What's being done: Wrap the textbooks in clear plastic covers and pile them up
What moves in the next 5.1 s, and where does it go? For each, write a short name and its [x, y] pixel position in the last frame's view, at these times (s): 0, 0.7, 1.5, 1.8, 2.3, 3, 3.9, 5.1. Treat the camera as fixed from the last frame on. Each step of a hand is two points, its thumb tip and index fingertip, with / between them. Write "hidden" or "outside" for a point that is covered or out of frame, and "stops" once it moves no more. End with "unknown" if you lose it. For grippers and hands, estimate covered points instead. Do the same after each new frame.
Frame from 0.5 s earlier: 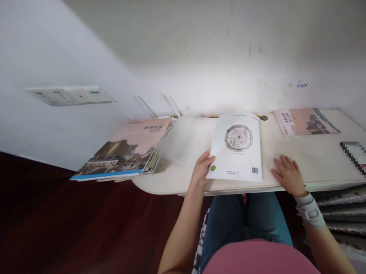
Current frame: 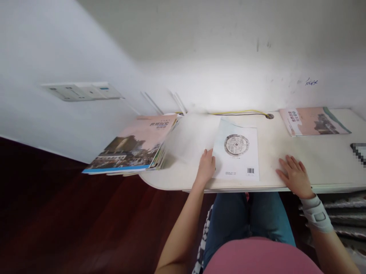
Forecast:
white and green calligraphy textbook: [236, 151] [228, 151] [236, 151] [238, 152] [239, 152] [241, 153] [238, 153] [235, 156]
left hand: [212, 158]/[215, 150] [204, 160]/[202, 152] [271, 172]/[268, 157] [274, 171]/[272, 159] [279, 167]/[274, 155] [277, 167]/[275, 158] [262, 131]/[265, 127] [261, 127]/[267, 125]
right hand: [279, 170]/[281, 160] [279, 170]/[281, 160] [281, 168]/[280, 158] [283, 167]/[281, 157] [285, 166]/[284, 154] [284, 166]/[282, 156] [282, 166]/[281, 156] [279, 167]/[279, 157]

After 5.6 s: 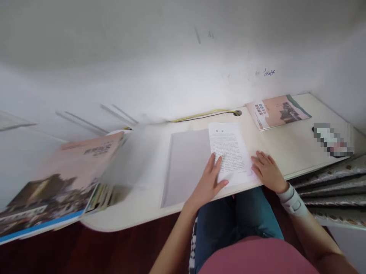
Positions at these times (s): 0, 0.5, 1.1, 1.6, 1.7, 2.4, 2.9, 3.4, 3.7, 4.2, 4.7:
white and green calligraphy textbook: [210, 161] [213, 159] [215, 159] [216, 159] [217, 159] [217, 158] [216, 159] [217, 160] [217, 160] [213, 161] [212, 162]
left hand: [225, 177]/[220, 155] [233, 186]/[230, 167] [235, 187]/[232, 170] [242, 188]/[239, 167] [238, 182]/[234, 161] [236, 146]/[229, 136] [234, 180]/[228, 155] [235, 188]/[233, 164] [237, 185]/[235, 161] [186, 175]/[174, 165] [173, 178]/[164, 167]
right hand: [254, 166]/[253, 156] [256, 167]/[256, 153] [256, 167]/[256, 154] [256, 169]/[255, 154] [256, 169]/[256, 154] [256, 168]/[256, 154] [256, 170]/[254, 155] [256, 167]/[257, 152] [256, 168]/[257, 152] [244, 172]/[239, 162] [234, 176]/[238, 163]

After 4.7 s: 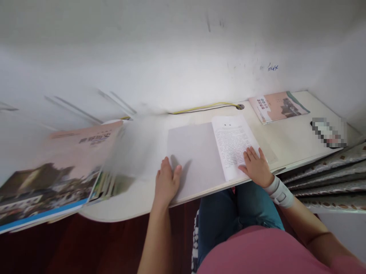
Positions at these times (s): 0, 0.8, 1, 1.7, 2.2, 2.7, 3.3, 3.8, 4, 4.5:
left hand: [179, 168]/[168, 158] [179, 169]/[169, 159] [180, 169]/[169, 158] [178, 171]/[169, 159] [179, 171]/[168, 159] [180, 171]/[170, 159] [181, 170]/[171, 158] [171, 168]/[169, 164] [173, 168]/[171, 167] [179, 168]/[171, 175]
right hand: [240, 166]/[243, 153] [230, 162]/[235, 147] [233, 164]/[238, 147] [224, 174]/[228, 155] [225, 171]/[230, 153] [237, 176]/[243, 157] [234, 161]/[239, 145] [232, 161]/[235, 147] [231, 160]/[234, 146] [231, 161]/[231, 150]

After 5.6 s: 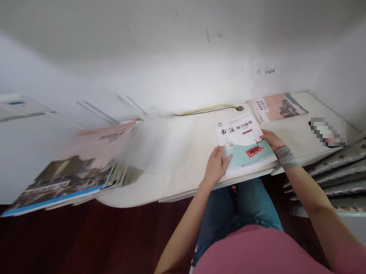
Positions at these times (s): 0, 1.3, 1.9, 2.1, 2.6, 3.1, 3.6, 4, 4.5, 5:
white and green calligraphy textbook: [244, 143] [240, 138] [237, 143] [239, 143] [233, 145] [233, 146] [233, 146] [232, 147] [230, 147] [229, 147]
left hand: [229, 156]/[223, 147] [249, 146]/[245, 156] [238, 141]/[237, 152] [220, 149]/[215, 143] [195, 156]/[188, 148] [194, 156]/[187, 148] [197, 161]/[197, 153] [192, 158]/[194, 153] [194, 159]/[196, 154] [196, 161]/[197, 155]
right hand: [259, 136]/[253, 132] [257, 134]/[245, 126] [244, 149]/[244, 130] [228, 158]/[225, 144] [210, 163]/[208, 151] [203, 171]/[204, 156] [206, 171]/[208, 153] [202, 174]/[205, 155] [194, 191]/[201, 166] [193, 198]/[196, 170]

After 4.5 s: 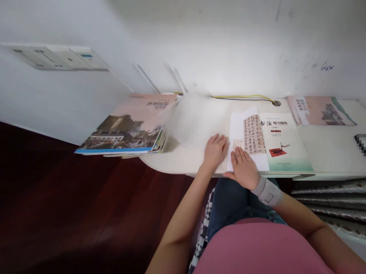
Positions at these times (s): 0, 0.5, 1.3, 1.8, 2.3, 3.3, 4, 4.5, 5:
white and green calligraphy textbook: [265, 141] [263, 141] [262, 143] [261, 142] [261, 142] [261, 141] [259, 142] stops
clear plastic book cover: [218, 135] [220, 134] [219, 129] [218, 129] [218, 127] [222, 127] [222, 135] stops
left hand: [227, 143]/[228, 138] [228, 146]/[228, 140] [232, 149]/[228, 136] [232, 149]/[229, 141] [237, 158]/[238, 147] [238, 151]/[238, 140] [237, 153]/[237, 142] [247, 153]/[246, 143] [237, 154]/[240, 145]
right hand: [223, 173]/[232, 152] [221, 180]/[227, 154] [235, 124]/[232, 116] [231, 125]/[228, 113] [234, 125]/[230, 112] [259, 137]/[258, 124] [265, 155]/[264, 144] stops

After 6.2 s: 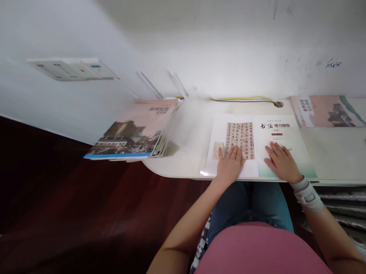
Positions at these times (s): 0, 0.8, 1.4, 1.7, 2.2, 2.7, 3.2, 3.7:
white and green calligraphy textbook: [256, 145] [255, 146] [277, 141] [278, 142] [270, 145] [263, 159] [261, 153] [264, 152]
clear plastic book cover: [216, 142] [219, 140] [248, 143] [258, 144] [270, 145] [263, 157] [261, 151] [264, 150]
left hand: [244, 158]/[241, 149] [198, 139]/[197, 148] [266, 122]/[260, 114] [282, 140]/[273, 129] [248, 121]/[242, 121] [242, 125]/[239, 127] [232, 123]/[230, 120] [261, 139]/[253, 130]
right hand: [266, 159]/[266, 147] [250, 179]/[252, 157] [283, 167]/[285, 154] [321, 156]/[312, 147] [311, 148]/[309, 147] [301, 140]/[302, 143] [293, 126]/[291, 125] [294, 127]/[290, 123]

